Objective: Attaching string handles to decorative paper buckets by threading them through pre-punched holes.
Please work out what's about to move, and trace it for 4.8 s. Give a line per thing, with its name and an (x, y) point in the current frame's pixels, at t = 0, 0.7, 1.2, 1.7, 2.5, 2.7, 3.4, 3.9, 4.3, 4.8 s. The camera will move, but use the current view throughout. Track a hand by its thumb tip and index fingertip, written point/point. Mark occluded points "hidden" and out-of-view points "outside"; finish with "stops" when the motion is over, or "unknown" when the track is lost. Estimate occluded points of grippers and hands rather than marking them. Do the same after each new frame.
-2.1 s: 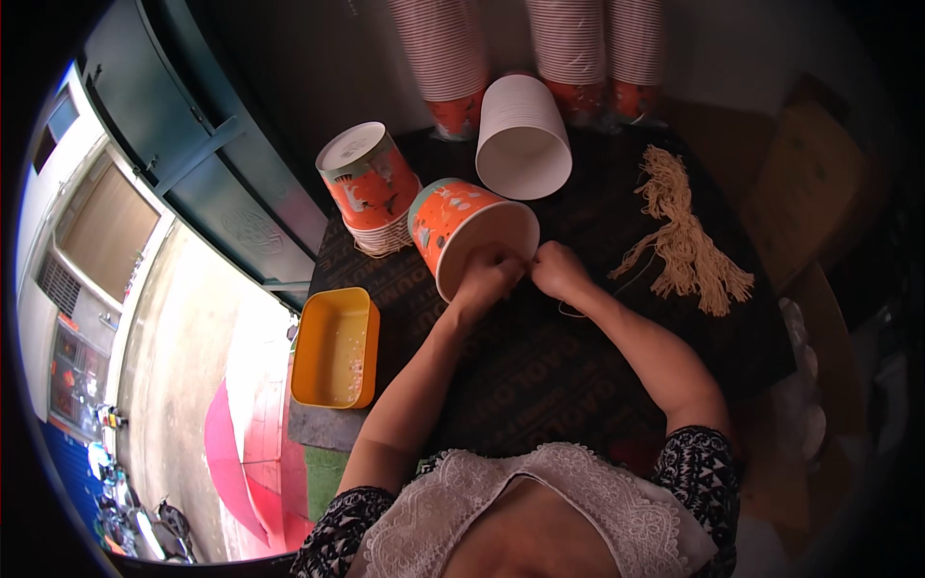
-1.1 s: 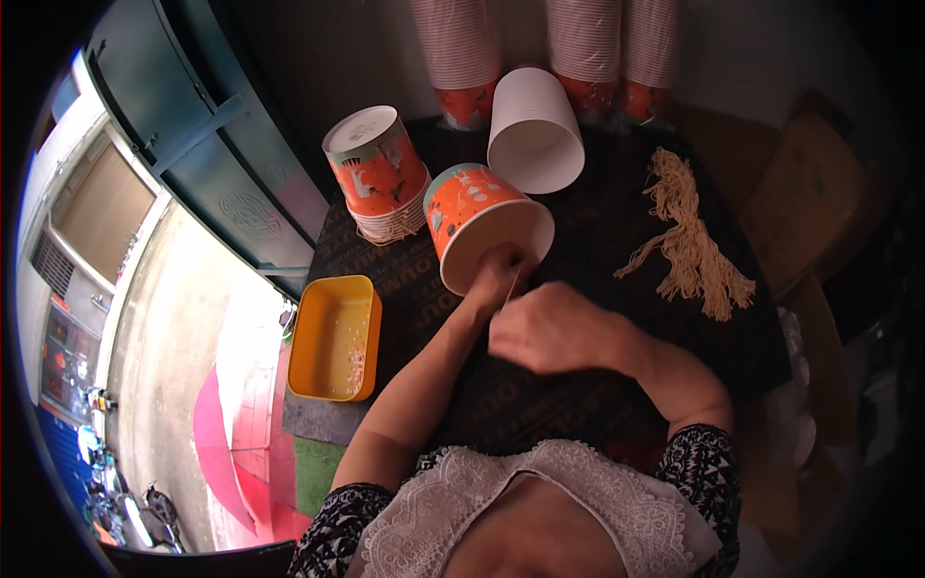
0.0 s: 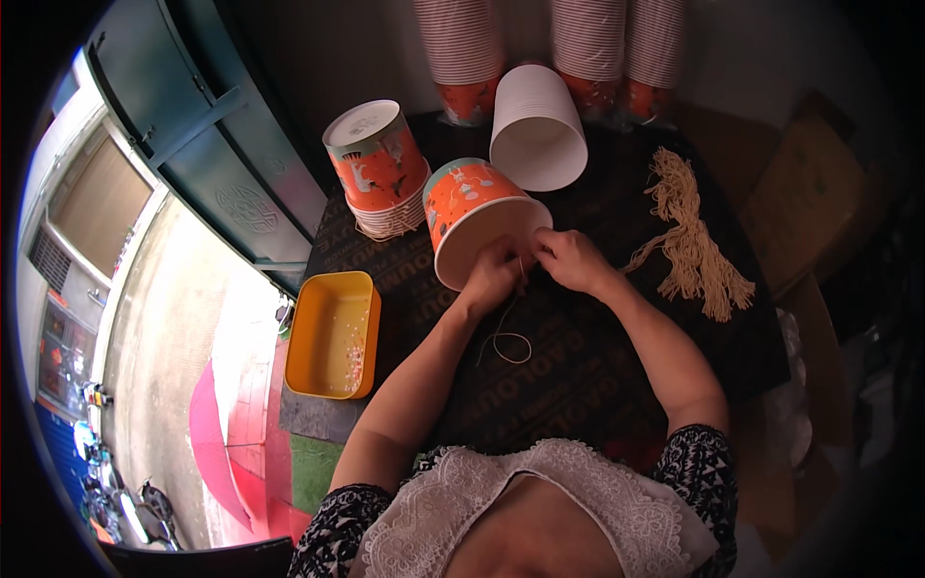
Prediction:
left hand: (528, 259)/(528, 260) (525, 262)/(526, 260) (525, 263)/(524, 257) (526, 257)/(524, 248) (521, 256)/(515, 251) (522, 256)/(515, 251) (512, 260)/(514, 254) (510, 254)/(510, 252) (518, 260)/(520, 265) (526, 259)/(524, 257)
right hand: (540, 251)/(539, 248) (538, 247)/(534, 243) (536, 248)/(530, 243) (536, 249)/(529, 242) (536, 256)/(525, 249) (540, 256)/(529, 249) (535, 267)/(536, 267) stops

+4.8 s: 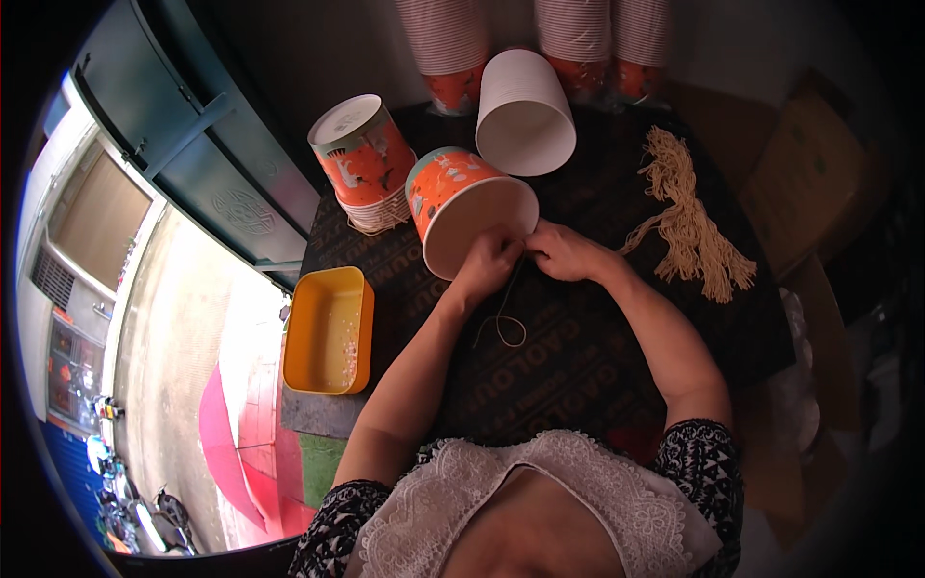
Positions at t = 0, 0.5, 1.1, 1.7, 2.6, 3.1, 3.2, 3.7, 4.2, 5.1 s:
beige string: (499, 315) (501, 314) (503, 312) (568, 246) (565, 215) (576, 223) (576, 223) (527, 240) (531, 252) (571, 227)
right hand: (534, 254)/(527, 252) (528, 220)/(531, 223) (526, 242)/(516, 232) (565, 196)/(574, 217) (531, 254)/(534, 253) (526, 247)/(525, 246) (527, 244)/(525, 242) (524, 243)/(525, 242) (543, 245)/(546, 248) (520, 242)/(521, 235)

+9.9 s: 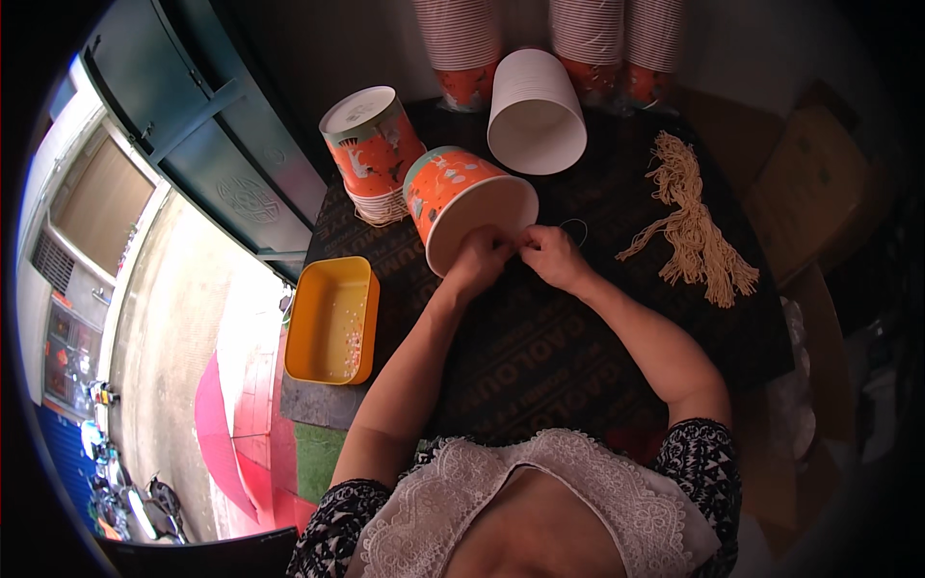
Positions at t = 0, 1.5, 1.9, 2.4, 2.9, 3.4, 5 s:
orange patterned paper bucket: (468, 210) (458, 210) (470, 208) (482, 191) (487, 194) (366, 91) (423, 89)
beige string: (581, 221) (578, 220) (581, 222) (558, 254) (559, 261) (468, 167) (496, 202)
left hand: (513, 246)/(511, 246) (498, 240)/(496, 246) (500, 243)/(499, 249) (458, 246)/(437, 255) (436, 230)/(422, 247) (388, 134)/(414, 132) (448, 153)/(458, 184)
right hand: (520, 248)/(519, 246) (524, 248)/(523, 246) (520, 229)/(527, 235) (556, 178)/(562, 186) (543, 175)/(546, 169) (520, 195)/(516, 185) (554, 149)/(545, 136)

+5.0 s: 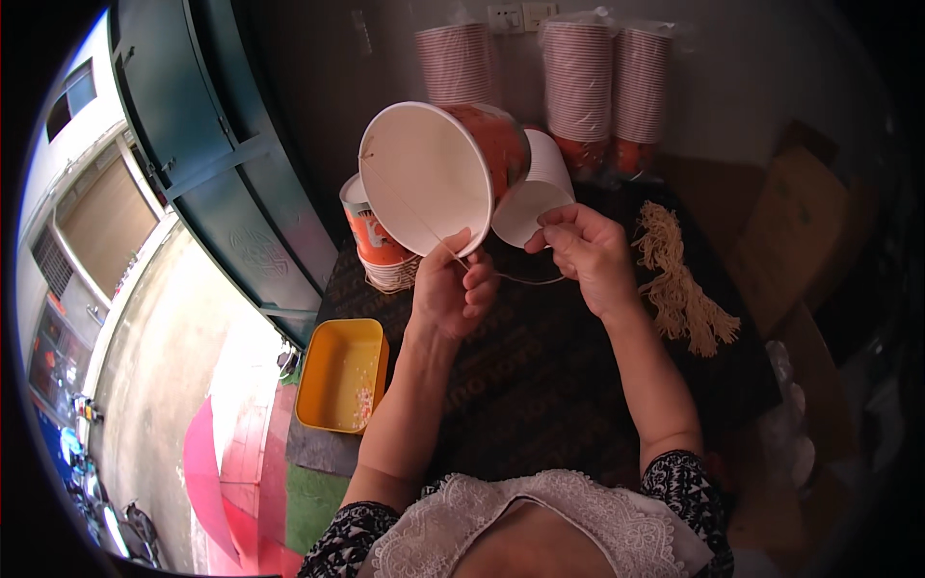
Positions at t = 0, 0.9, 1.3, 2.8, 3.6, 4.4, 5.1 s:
orange patterned paper bucket: (439, 173) (478, 182) (479, 182) (444, 245) (423, 277) (422, 277) (429, 290)
beige string: (499, 275) (477, 268) (478, 269) (501, 323) (472, 308) (459, 303) (510, 274)
left hand: (459, 231)/(467, 258) (485, 242)/(483, 278) (489, 244)/(487, 278) (461, 283)/(473, 306) (450, 324)/(448, 339) (446, 310)/(446, 321) (444, 325)/(441, 321)
right hand: (548, 229)/(540, 217) (540, 254)/(540, 259) (538, 252)/(541, 257) (508, 269)/(510, 277) (489, 290)/(495, 298) (480, 308)/(486, 307) (545, 230)/(547, 235)

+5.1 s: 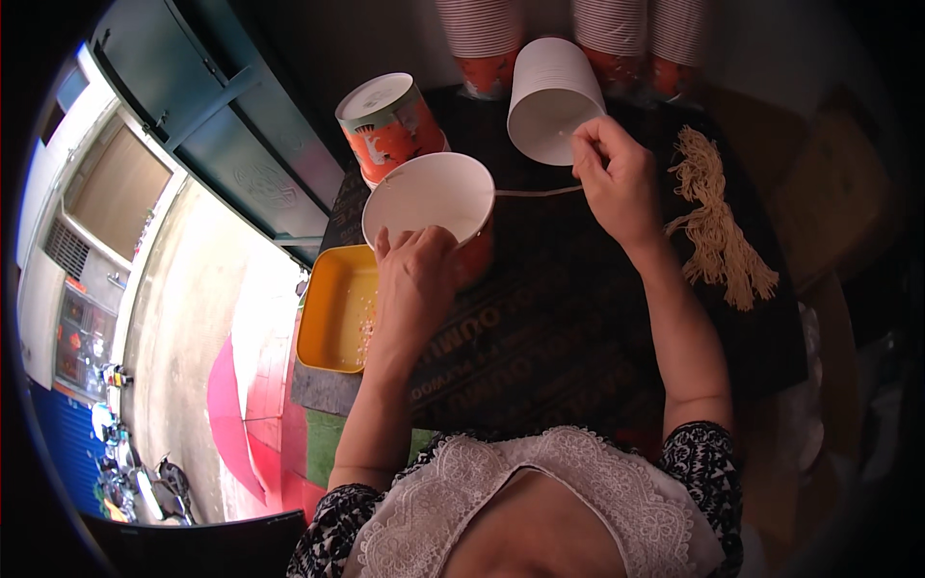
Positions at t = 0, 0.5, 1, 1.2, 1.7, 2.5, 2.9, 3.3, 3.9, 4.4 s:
orange patterned paper bucket: (432, 211) (435, 222) (435, 225) (435, 225) (434, 224) (436, 221) (420, 219) (432, 223) (435, 236) (438, 239)
beige string: (528, 192) (449, 175) (445, 176) (444, 174) (445, 175) (449, 173) (438, 164) (448, 162) (456, 171) (482, 217)
left hand: (450, 252)/(447, 247) (448, 242)/(444, 238) (448, 243)/(445, 240) (450, 245)/(446, 242) (453, 246)/(448, 242) (462, 249)/(457, 246) (475, 253)/(472, 250) (498, 265)/(495, 259) (489, 234)/(488, 227) (493, 230)/(494, 226)
right hand: (571, 142)/(573, 148) (507, 213)/(509, 211) (502, 217)/(509, 218) (498, 219)/(509, 221) (500, 218)/(509, 220) (501, 217)/(508, 219) (497, 217)/(500, 223) (504, 219)/(514, 235) (502, 225)/(512, 235) (506, 228)/(513, 236)

